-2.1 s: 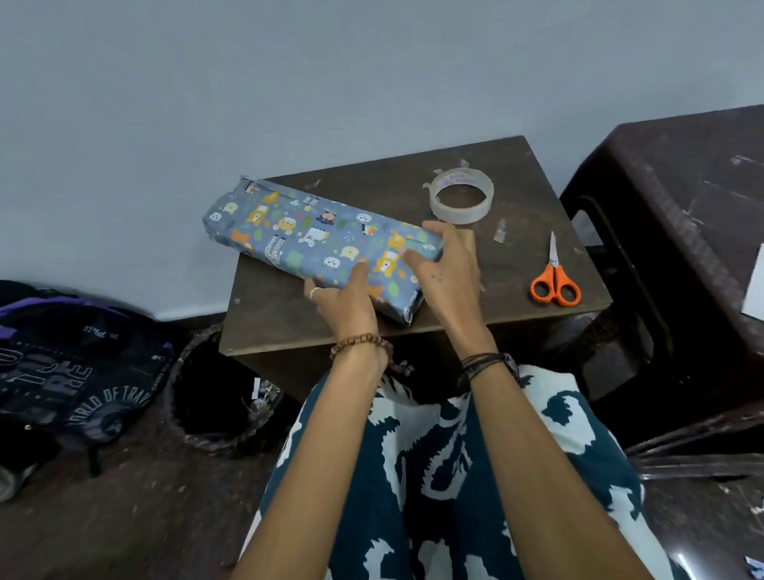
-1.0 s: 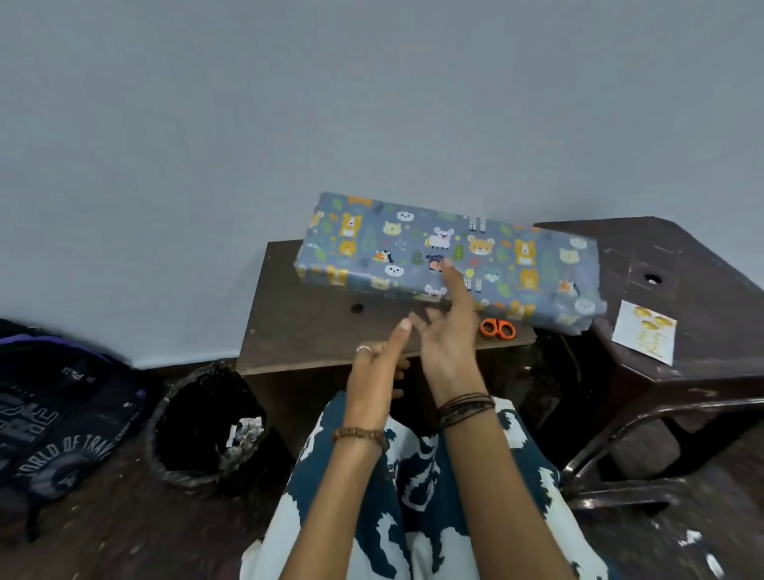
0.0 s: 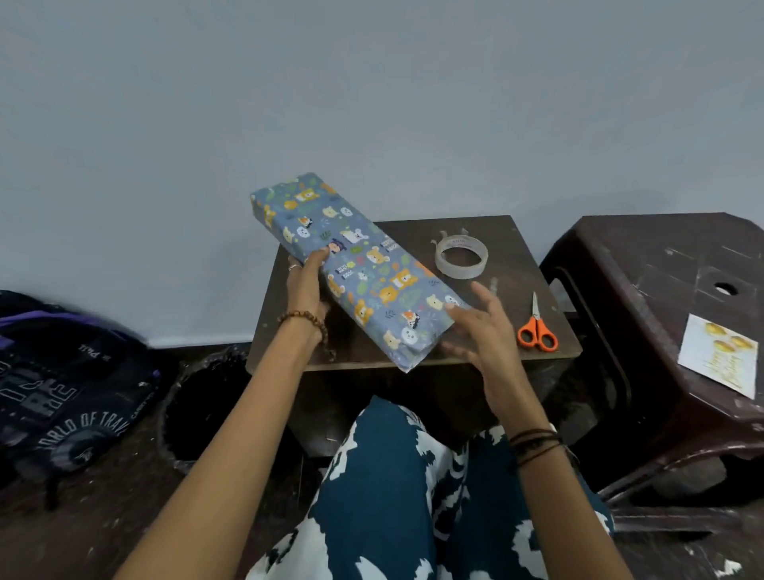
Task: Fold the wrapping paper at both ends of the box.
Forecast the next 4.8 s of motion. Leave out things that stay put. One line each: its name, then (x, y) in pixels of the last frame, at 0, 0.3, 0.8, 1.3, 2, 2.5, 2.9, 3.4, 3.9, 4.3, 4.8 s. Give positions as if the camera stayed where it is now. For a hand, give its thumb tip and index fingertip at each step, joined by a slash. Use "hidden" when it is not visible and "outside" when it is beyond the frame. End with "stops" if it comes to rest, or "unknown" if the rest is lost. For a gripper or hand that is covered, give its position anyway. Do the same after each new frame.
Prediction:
box wrapped in blue animal-print paper: (356, 265) (357, 290) (366, 279) (365, 276) (361, 275) (363, 275) (362, 277) (363, 275) (364, 275) (366, 276) (372, 277)
left hand: (328, 250)/(321, 250) (331, 267)/(322, 267) (387, 302)/(366, 277) (394, 354)/(379, 304) (369, 356)/(368, 320) (371, 351)/(373, 313) (363, 357)/(374, 315) (385, 348)/(377, 316) (364, 364)/(379, 319) (362, 363)/(376, 317) (369, 352)/(344, 316)
right hand: (447, 302)/(470, 279) (450, 309)/(443, 302) (448, 261)/(451, 252) (445, 334)/(426, 303) (424, 323)/(418, 307) (431, 318)/(430, 299) (427, 329)/(430, 296) (428, 326)/(431, 302) (438, 328)/(433, 307) (439, 332)/(433, 314) (424, 331)/(433, 303)

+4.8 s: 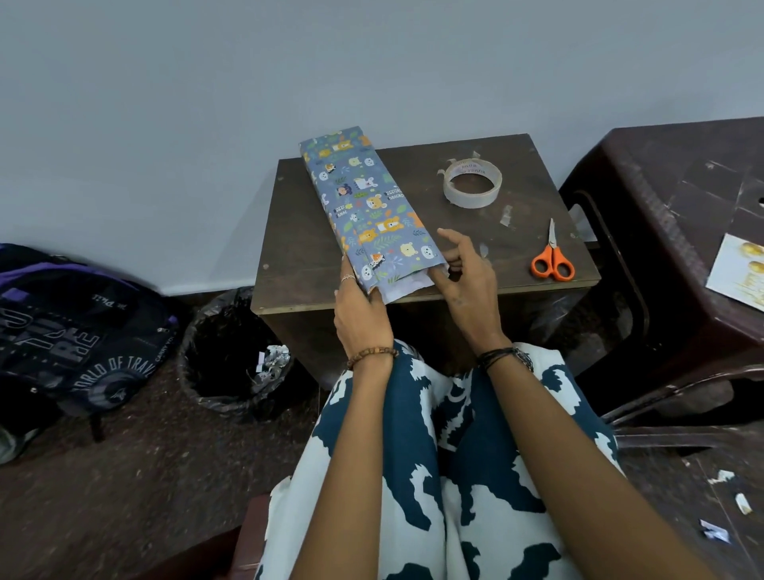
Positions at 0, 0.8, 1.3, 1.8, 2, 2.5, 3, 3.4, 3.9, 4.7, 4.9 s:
left hand: (371, 287)/(344, 251) (375, 284)/(369, 278) (369, 286)/(368, 256) (371, 280)/(368, 257) (366, 278)/(367, 258) (358, 273)/(369, 268) (359, 274)/(374, 272) (362, 284)/(374, 268) (360, 289)/(372, 268) (361, 277)/(370, 272) (362, 277)/(369, 272)
right hand: (427, 263)/(436, 233) (436, 256)/(436, 238) (453, 252)/(438, 239) (444, 253)/(437, 239) (443, 251)/(434, 239) (433, 253)/(429, 247) (433, 254)/(426, 253) (438, 265)/(426, 254) (422, 270)/(427, 252) (431, 258)/(430, 253) (423, 250)/(438, 236)

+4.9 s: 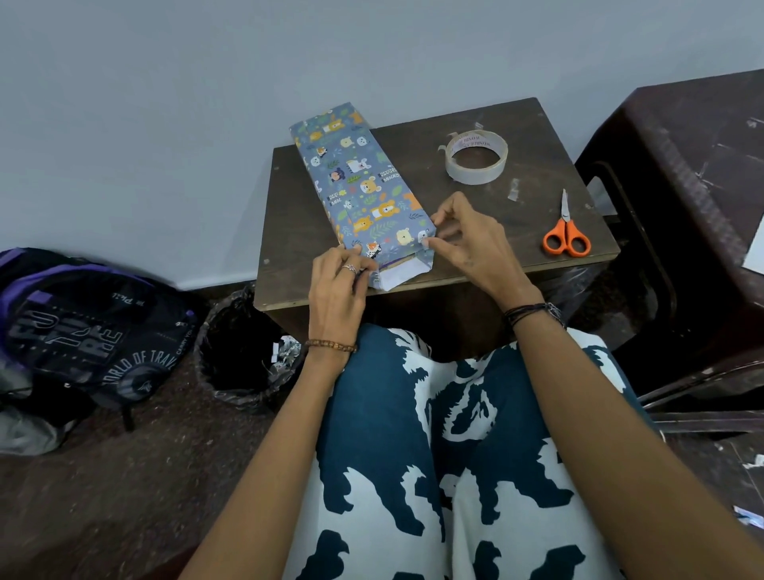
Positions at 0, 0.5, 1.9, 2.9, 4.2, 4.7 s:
left hand: (362, 270)/(369, 264) (397, 284)/(368, 258) (411, 269)/(399, 244) (403, 248)/(397, 242) (410, 238)/(405, 227) (413, 236)/(406, 226)
right hand: (424, 239)/(440, 223) (430, 245)/(428, 227) (431, 251)/(430, 247) (422, 245)/(416, 216) (462, 163)/(462, 146) (459, 163)/(459, 157)

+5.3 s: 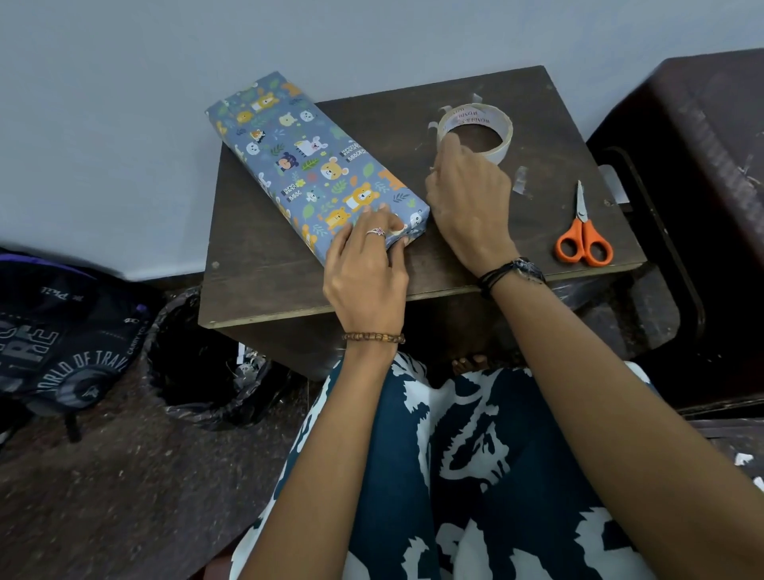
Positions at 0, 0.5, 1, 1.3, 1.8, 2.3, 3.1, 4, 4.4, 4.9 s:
small piece of clear tape: hidden (445, 228) (436, 228) (436, 227) (428, 227) (427, 226) (425, 226) (419, 230) (421, 230) (419, 236)
right hand: (443, 160)/(445, 148) (454, 217)/(455, 209) (429, 228)/(468, 202) (426, 230)/(461, 223) (418, 233)/(449, 238) (417, 229)/(449, 237) (420, 224)/(466, 216) (427, 233)/(459, 207) (427, 232)/(464, 207) (426, 234)/(451, 204)

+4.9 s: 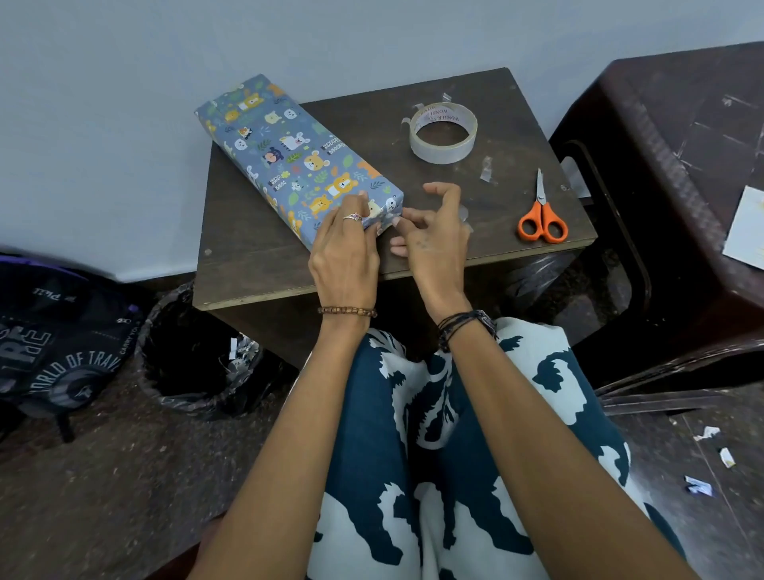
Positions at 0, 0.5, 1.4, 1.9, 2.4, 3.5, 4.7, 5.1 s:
small piece of clear tape: hidden hidden hidden hidden hidden (421, 168) (422, 210) (422, 203)
left hand: (371, 221)/(361, 214) (373, 219)/(360, 218) (374, 220)/(361, 219) (375, 225)/(362, 210) (374, 222)/(363, 208) (357, 219)/(355, 186) (373, 234)/(351, 217) (377, 246)/(343, 208)
right hand: (401, 218)/(422, 190) (404, 214)/(422, 191) (430, 160)/(416, 137) (437, 141)/(431, 142) (434, 142)/(433, 126) (429, 169)/(425, 162) (391, 241)/(420, 206) (391, 242)/(421, 199)

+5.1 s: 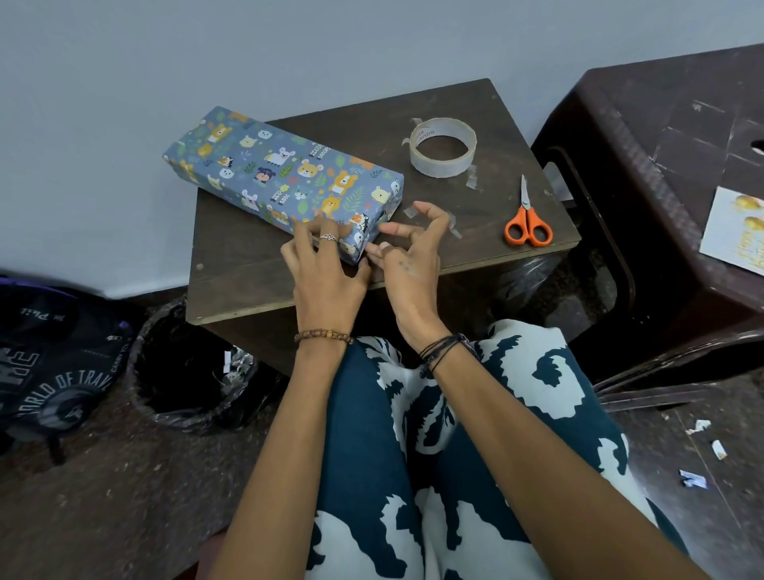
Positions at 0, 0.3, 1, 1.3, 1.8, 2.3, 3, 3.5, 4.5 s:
small piece of clear tape: (411, 212) (407, 202) (386, 248) (377, 248) (380, 246) (378, 250) (383, 243) (377, 245) (379, 251)
right hand: (382, 250)/(410, 208) (377, 248)/(407, 199) (392, 249)/(383, 246) (379, 249)/(370, 245) (382, 243)/(375, 235) (381, 231)/(370, 244) (380, 245)/(382, 233) (391, 257)/(375, 235) (379, 245)/(377, 239)

